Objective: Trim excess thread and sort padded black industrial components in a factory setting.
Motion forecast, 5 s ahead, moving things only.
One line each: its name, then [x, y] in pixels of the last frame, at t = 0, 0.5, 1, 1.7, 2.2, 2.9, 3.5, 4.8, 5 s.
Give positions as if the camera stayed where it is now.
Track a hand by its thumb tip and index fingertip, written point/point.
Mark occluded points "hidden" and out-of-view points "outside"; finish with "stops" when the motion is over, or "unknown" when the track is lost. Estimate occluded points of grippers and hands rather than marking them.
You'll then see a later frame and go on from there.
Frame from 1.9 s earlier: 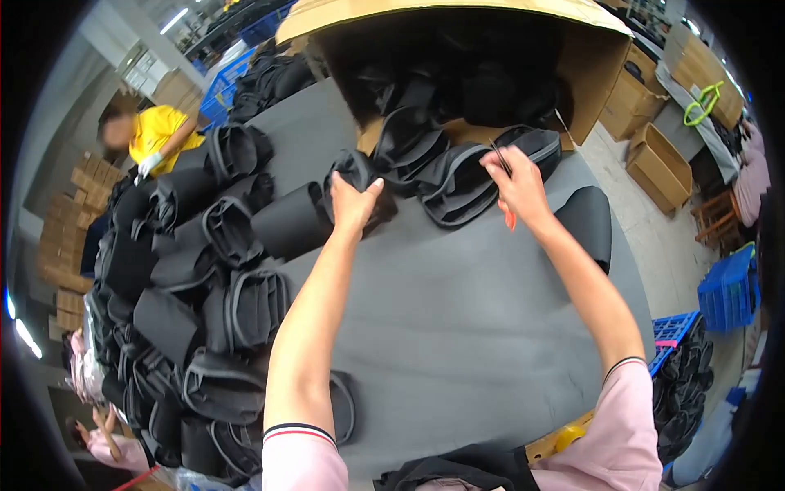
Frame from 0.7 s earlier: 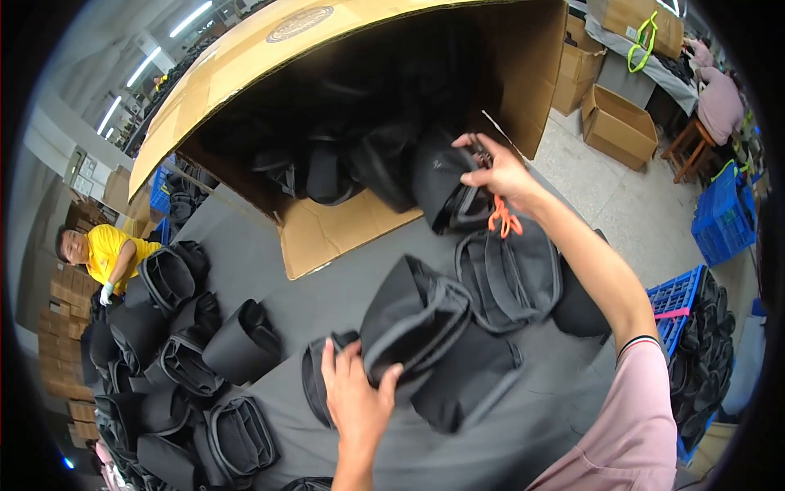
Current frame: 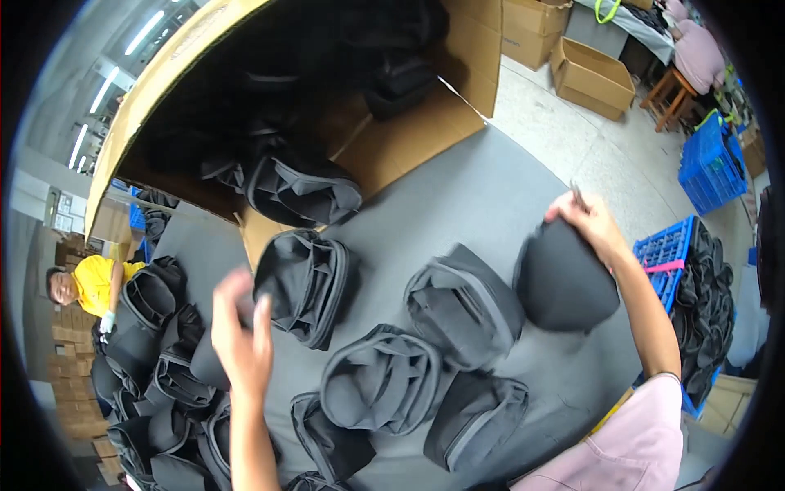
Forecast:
thread snips with orange loop: [579, 199] [520, 163] [464, 136] [509, 222] outside outside outside outside outside
black padded zip pouch: [303, 188] [303, 187] [308, 217] [293, 258] outside outside outside outside outside
black padded zip pouch: [564, 277] [552, 347] stops
black padded zip pouch: [400, 86] [397, 78] [409, 125] [451, 243] [408, 344] [408, 344] [408, 344] hidden hidden
black padded zip pouch: hidden [392, 37] [429, 59] [446, 165] [449, 227] [449, 227] [449, 227] hidden hidden
left hand: [271, 298]/[253, 278] [274, 198]/[259, 145] [274, 233]/[261, 196] [235, 296]/[219, 254] outside outside outside outside outside
right hand: [559, 210]/[553, 220] [388, 53]/[381, 29] [422, 105]/[411, 87] [468, 217]/[446, 151] outside/[474, 482] outside outside outside outside

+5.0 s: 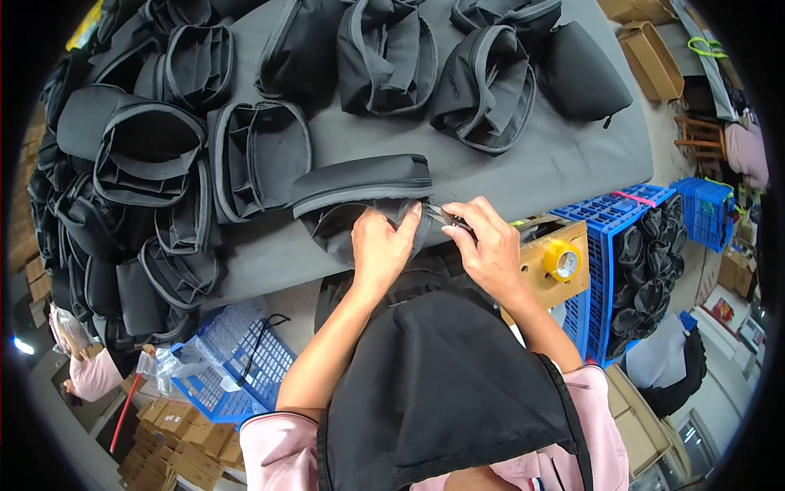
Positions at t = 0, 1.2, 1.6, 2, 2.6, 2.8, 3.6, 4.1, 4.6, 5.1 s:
thread snips with orange loop: [449, 218] [451, 216] [450, 215] [459, 213] [453, 224] [443, 233] [445, 228] [455, 244] [486, 239] [454, 255]
black padded zip pouch: [362, 203] [366, 205] [365, 205] [362, 204] [361, 190] [363, 189] [368, 202] [385, 227] [381, 216] [391, 212]
left hand: [416, 207]/[398, 219] [416, 217]/[400, 226] [416, 217]/[402, 225] [416, 213]/[401, 225] [421, 190]/[385, 214] [422, 186]/[386, 214] [393, 251]/[383, 207] [414, 289]/[410, 283] [422, 265]/[433, 255] [427, 262]/[438, 255]
right hand: [450, 228]/[454, 210] [460, 225]/[455, 207] [460, 224]/[455, 206] [461, 225]/[459, 211] [453, 233]/[452, 218] [443, 242]/[443, 225] [435, 226]/[428, 212] [442, 268]/[442, 260] [469, 240]/[477, 219] [463, 265]/[465, 246]

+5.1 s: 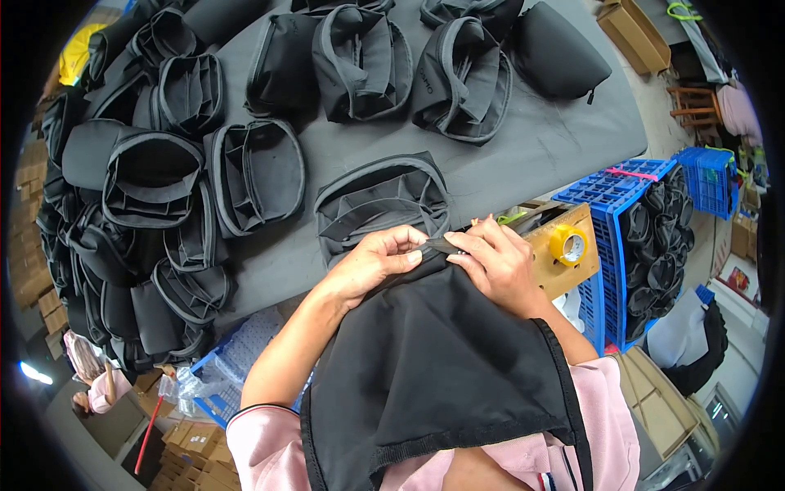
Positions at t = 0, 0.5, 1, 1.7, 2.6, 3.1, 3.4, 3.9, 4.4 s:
thread snips with orange loop: [446, 247] [460, 235] [462, 233] [437, 227] [444, 227] [435, 212] [411, 212] [424, 198] [420, 201]
black padded zip pouch: [381, 211] [373, 207] [372, 213] [376, 214] [380, 215] [331, 204] [350, 179] stops
left hand: [421, 256]/[431, 248] [416, 253]/[421, 245] [402, 236]/[403, 245] [399, 244]/[389, 256] [406, 246]/[395, 256] [325, 159]/[339, 153] [333, 154]/[360, 152] [330, 157]/[352, 153] [328, 153]/[351, 151]
right hand: [457, 256]/[455, 236] [454, 243]/[453, 226] [454, 243]/[453, 223] [444, 235]/[443, 216] [451, 235]/[447, 219] [403, 231]/[426, 205] [394, 224]/[407, 201] [404, 209]/[414, 184] [397, 210]/[403, 188]

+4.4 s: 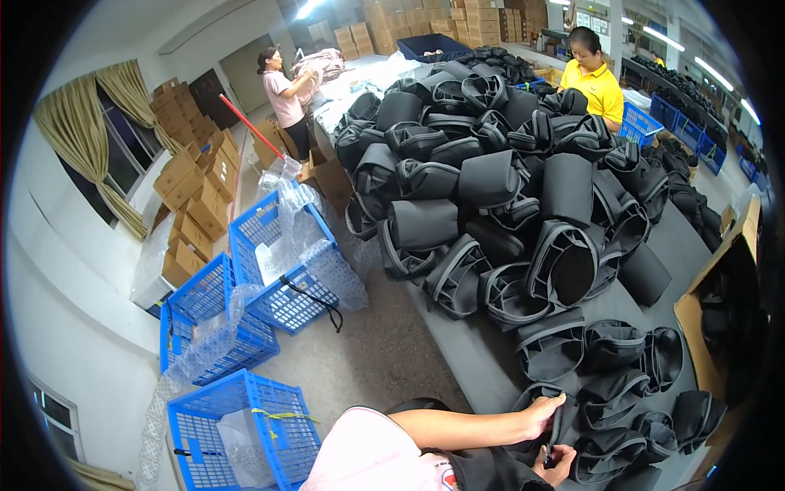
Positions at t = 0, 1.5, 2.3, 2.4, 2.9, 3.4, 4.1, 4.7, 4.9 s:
thread snips with orange loop: [548, 457] [546, 468] [546, 482] [544, 477] [580, 454] [558, 468] stops
left hand: [566, 393]/[566, 406] [565, 396]/[570, 406] [558, 443]/[560, 440] [559, 446]/[560, 442] [557, 448]/[556, 430] [551, 443]/[554, 429] [566, 438]/[573, 435] stops
right hand: [541, 445]/[555, 445] [544, 466]/[555, 467] [546, 468]/[554, 466] [543, 464]/[552, 463] [568, 449]/[569, 446] [558, 460]/[559, 459] [549, 451]/[552, 448] [550, 463]/[562, 462] [548, 464]/[564, 461]

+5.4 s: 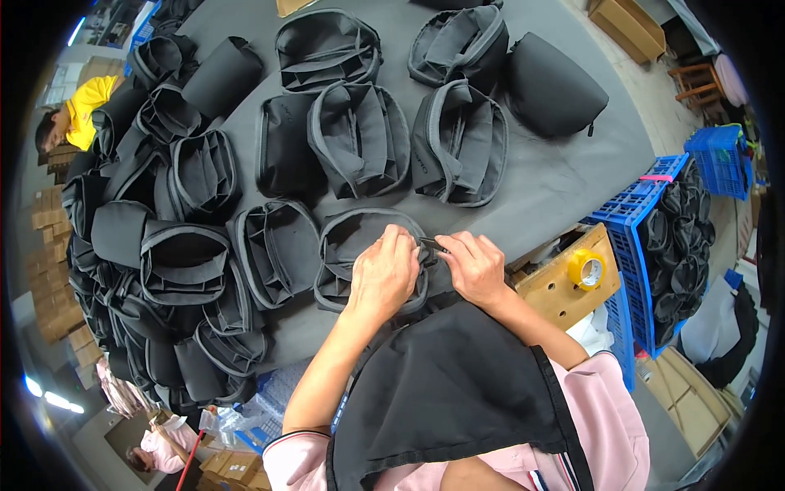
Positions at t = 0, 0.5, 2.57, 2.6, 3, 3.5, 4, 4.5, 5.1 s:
thread snips with orange loop: [433, 244] [453, 234] [445, 253] [444, 252] [440, 252] [432, 217] [423, 223] [476, 261] [433, 280]
black padded zip pouch: [370, 260] [374, 256] [380, 261] [380, 261] [383, 261] [382, 265] [387, 268] [384, 283] [384, 298]
left hand: [412, 254]/[409, 248] [436, 273]/[397, 255] [416, 244]/[406, 240] [416, 244]/[406, 239] [418, 244]/[407, 237] [424, 254]/[416, 244] [438, 269]/[427, 251] [427, 278]/[413, 256] [425, 304]/[423, 275]
right hand: [443, 254]/[442, 236] [436, 246]/[438, 231] [454, 260]/[450, 240] [452, 260]/[448, 241] [446, 255]/[448, 247] [417, 234]/[425, 214] [426, 227]/[430, 217] [464, 266]/[472, 246] [443, 282]/[434, 271]

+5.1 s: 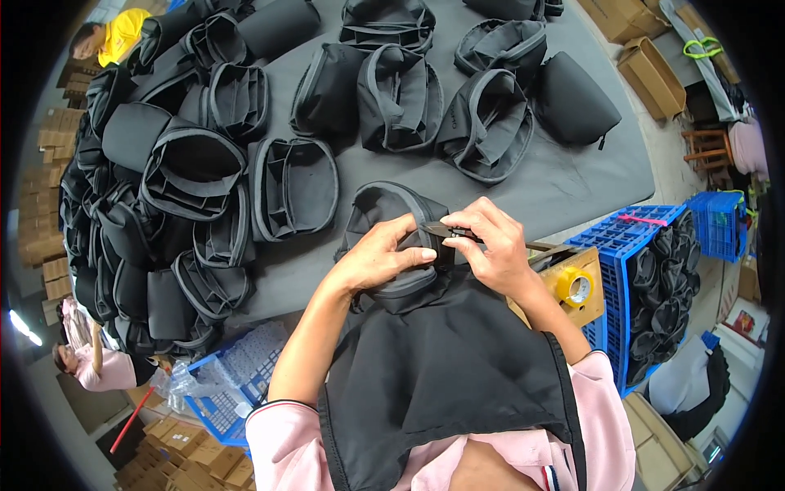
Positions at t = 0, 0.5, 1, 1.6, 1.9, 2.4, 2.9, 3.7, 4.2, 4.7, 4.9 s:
thread snips with orange loop: [449, 231] [463, 238] [444, 248] [438, 245] [454, 244] [474, 259] [461, 244] [549, 193] [573, 195] [514, 196] [502, 214]
black padded zip pouch: [395, 243] [394, 238] [397, 238] [396, 238] [395, 238] [420, 235] hidden hidden hidden hidden hidden
black padded zip pouch: [486, 126] [486, 126] [486, 126] [486, 126] [486, 126] [486, 126] [486, 126] [486, 126] [457, 202] [449, 171] [431, 174]
left hand: [437, 254]/[436, 231] [423, 219]/[429, 209] [412, 200]/[418, 213] [402, 190]/[411, 215] [378, 175]/[413, 202] [372, 204]/[400, 200] [49, 232]/[63, 205] [472, 142]/[455, 95] [445, 150]/[477, 138] [459, 169]/[465, 153] [474, 185]/[457, 167]
right hand: [457, 237]/[454, 220] [462, 247]/[464, 228] [458, 255]/[456, 240] [449, 251]/[447, 235] [452, 252]/[454, 232] [462, 240]/[473, 241] [441, 230]/[448, 234] [529, 180]/[525, 185] [554, 181]/[550, 182] [503, 186]/[493, 183] [483, 209]/[483, 201]

